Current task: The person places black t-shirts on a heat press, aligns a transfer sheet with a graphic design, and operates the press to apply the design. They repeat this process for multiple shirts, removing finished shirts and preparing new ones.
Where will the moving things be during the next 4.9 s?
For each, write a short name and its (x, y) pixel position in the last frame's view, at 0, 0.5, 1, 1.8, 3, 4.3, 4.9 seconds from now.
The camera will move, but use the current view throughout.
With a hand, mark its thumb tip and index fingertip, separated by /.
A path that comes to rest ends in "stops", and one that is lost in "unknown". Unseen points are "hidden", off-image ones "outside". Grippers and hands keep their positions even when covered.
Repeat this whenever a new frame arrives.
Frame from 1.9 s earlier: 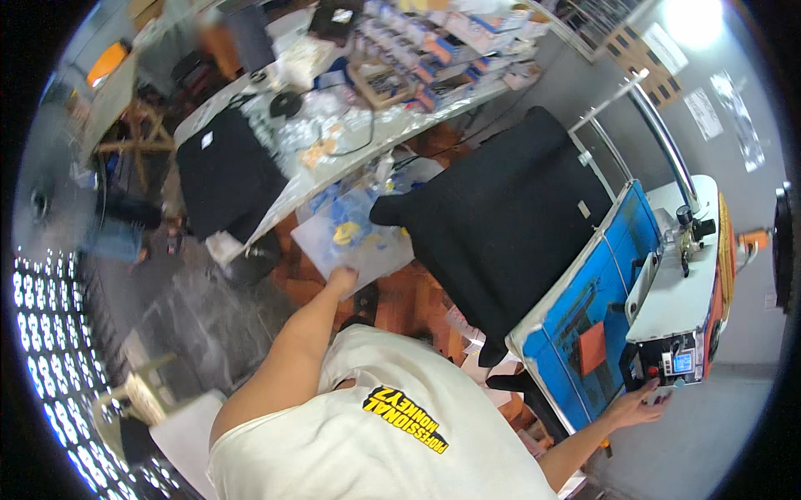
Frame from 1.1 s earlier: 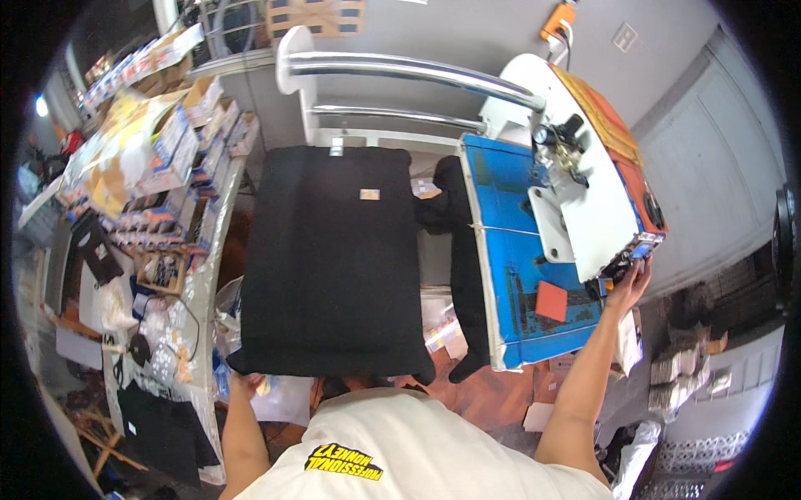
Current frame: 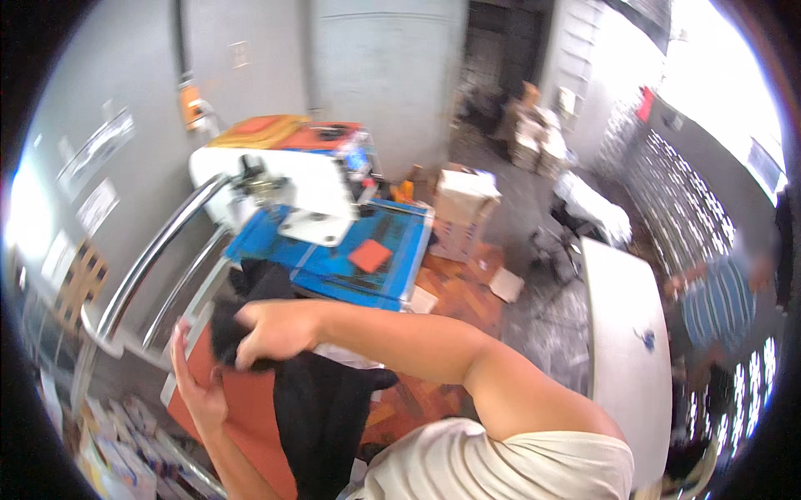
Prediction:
black t-shirt: (313, 400) (461, 370) (422, 401) (372, 442) (282, 401) stops
left hand: (236, 363)/(215, 338) (425, 404)/(426, 379) (399, 487)/(381, 485) outside (192, 385)/(174, 377) outside outside
right hand: (244, 365)/(240, 353) (546, 301)/(536, 287) (461, 317)/(448, 318) (404, 347)/(396, 345) (217, 326)/(210, 305) (380, 333)/(378, 337) (385, 337)/(379, 340)

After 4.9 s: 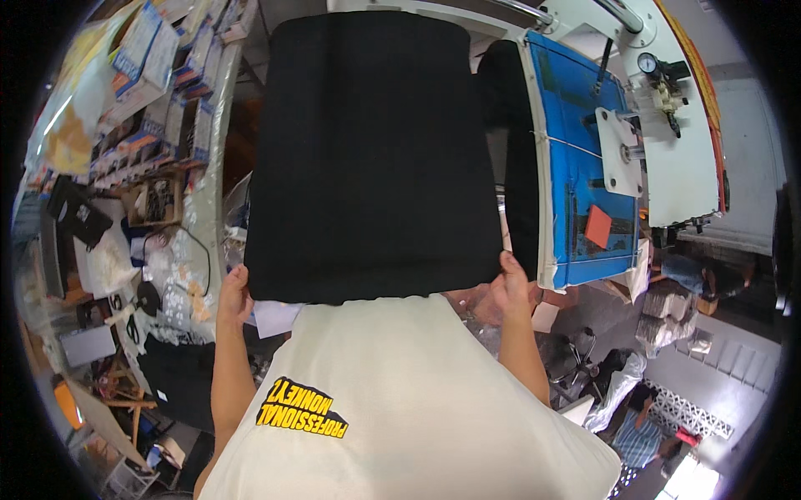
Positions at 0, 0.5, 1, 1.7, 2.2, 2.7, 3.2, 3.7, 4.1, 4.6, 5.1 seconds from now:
black t-shirt: (373, 162) (368, 140) (366, 147) (376, 148) (376, 141) (371, 157) stops
transfer sheet with yellow and white graphic: (69, 112) (69, 112) (69, 112) (69, 112) (69, 112) (83, 82) (98, 66) (96, 77) hidden (386, 109) (367, 147)
left hand: (246, 265)/(257, 258) (235, 101)/(266, 103) (238, 91)/(245, 91) (255, 85)/(266, 90) (283, 221)/(291, 221) (122, 64)/(110, 63) (110, 43)/(105, 51) (103, 42)/(102, 52) unknown
right hand: (501, 254)/(495, 248) (500, 99)/(469, 99) (499, 101)/(496, 109) (502, 100)/(494, 105) (482, 200)/(467, 206) (469, 229)/(459, 238) (480, 244)/(472, 253) (489, 257)/(482, 266) (490, 269)/(485, 278) (519, 195)/(475, 185) (434, 206)/(446, 184)

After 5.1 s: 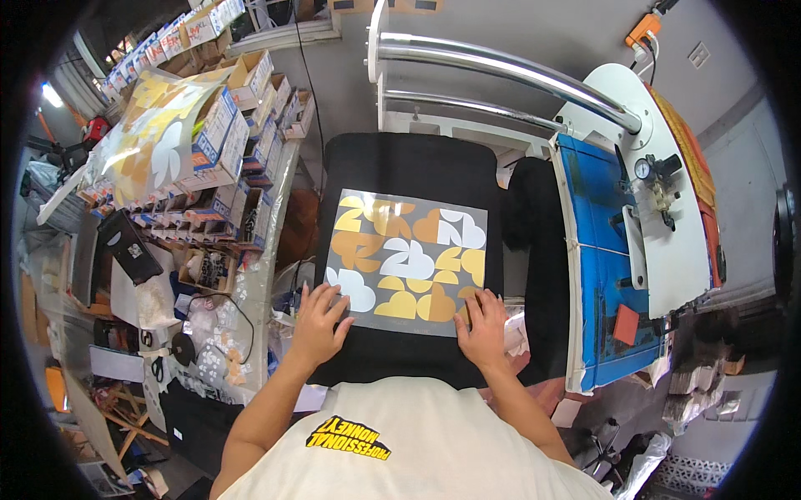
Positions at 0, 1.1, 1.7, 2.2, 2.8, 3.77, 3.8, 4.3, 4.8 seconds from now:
black t-shirt: (407, 281) (407, 281) (407, 281) (407, 281) (407, 281) (407, 264) (406, 264) (410, 260) (408, 257)
transfer sheet with yellow and white graphic: (407, 261) (413, 225) stops
left hand: (349, 321)/(347, 300) (346, 281)/(343, 266) (345, 280)/(342, 266) (341, 280)/(340, 266) (343, 280)/(343, 268) (290, 192)/(300, 190) (290, 192)/(299, 190) (280, 189)/(289, 183) (298, 197)/(303, 195)
right hand: (461, 316)/(472, 297) (470, 280)/(480, 262) (471, 280)/(480, 265) (468, 280)/(478, 263) (471, 276)/(480, 263) (532, 216)/(527, 211) (531, 213)/(526, 209) (539, 214)/(533, 210) (527, 215)/(518, 215)

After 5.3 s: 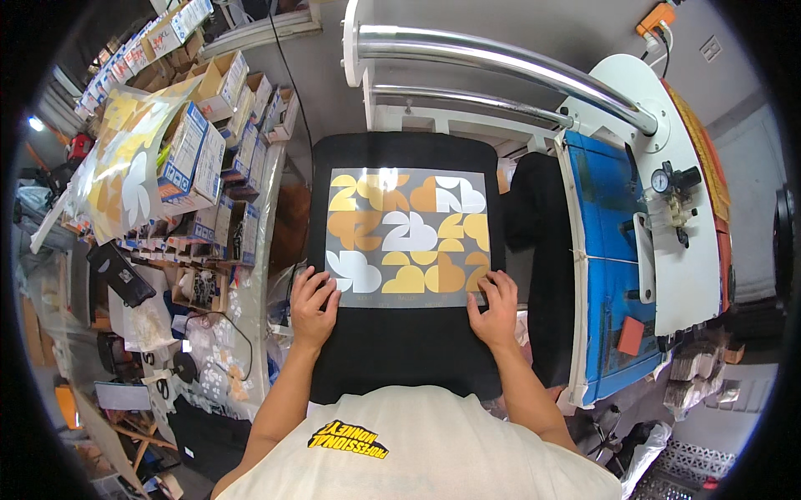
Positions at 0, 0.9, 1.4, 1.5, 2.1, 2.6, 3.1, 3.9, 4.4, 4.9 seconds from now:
black t-shirt: (407, 269) (407, 262) (404, 265) (406, 263) (405, 265) (406, 265) (404, 266) (404, 282) (407, 308) (407, 308)
left hand: (335, 293)/(332, 283) (301, 206)/(322, 218) (272, 205)/(279, 198) (261, 206)/(268, 198) (266, 207)/(276, 198) (265, 206)/(280, 201) (276, 230)/(279, 218) (281, 272)/(282, 258) (335, 316)/(333, 302) (343, 314)/(336, 297)
right hand: (472, 297)/(482, 282) (523, 216)/(509, 216) (546, 221)/(542, 216) (547, 218)/(541, 210) (549, 215)/(543, 206) (538, 211)/(526, 206) (528, 223)/(522, 219) (533, 283)/(533, 274) (581, 316)/(587, 307) (669, 314)/(671, 313)

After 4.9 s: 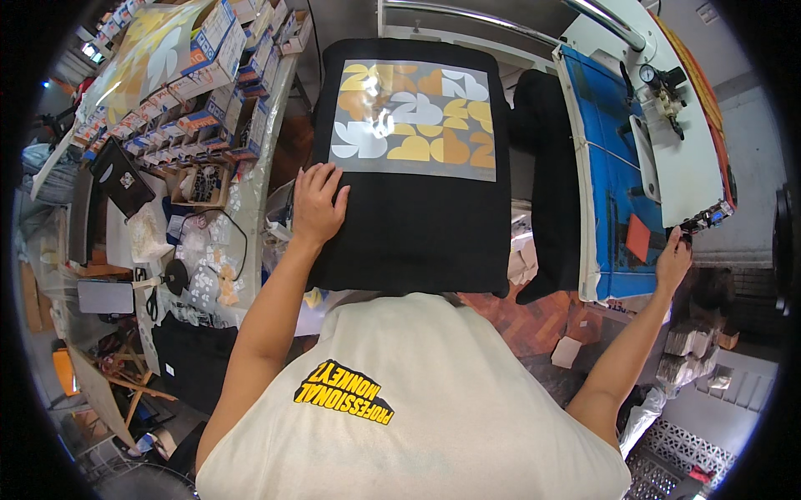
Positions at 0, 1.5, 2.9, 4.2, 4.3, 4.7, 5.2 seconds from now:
black t-shirt with printed graphic: (548, 181) (548, 181) (610, 312) (667, 279) (650, 228) (586, 186) (589, 185)
heat press head with blue platen: (645, 162) (458, 149) (473, 109) stops
left hand: (345, 189)/(339, 170) (296, 308)/(295, 309) (557, 310)/(546, 315) (615, 261)/(634, 251) (628, 141)/(630, 123) (519, 61)/(512, 63) (554, 98)/(545, 82)
right hand: (674, 229)/(676, 235) (440, 203)/(523, 140) (633, 328)/(621, 331) (715, 243)/(713, 235) (712, 200)/(710, 193) (644, 129)/(640, 130) (612, 128)/(617, 117)

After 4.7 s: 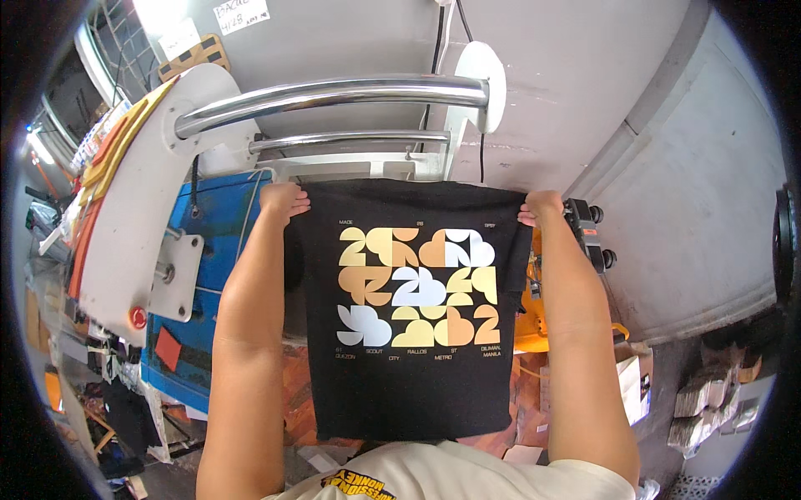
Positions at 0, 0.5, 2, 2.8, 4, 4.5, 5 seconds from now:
black t-shirt with printed graphic: (413, 306) (411, 305) (412, 320) (416, 305) (414, 340) stops
heat press head with blue platen: (175, 269) (175, 269) (175, 269) (175, 269) (174, 296) (179, 276) (218, 318)
left hand: (297, 184)/(299, 186) (353, 210)/(346, 192) (320, 304)/(319, 296) (407, 221)/(413, 204) (153, 337)/(141, 335) (152, 305)/(138, 305) (265, 419)/(234, 391)
right hand: (530, 195)/(526, 200) (462, 215)/(478, 197) (528, 374)/(526, 381) (422, 225)/(431, 200) (444, 450)/(438, 454) (452, 485)/(449, 484) (388, 447)/(392, 447)

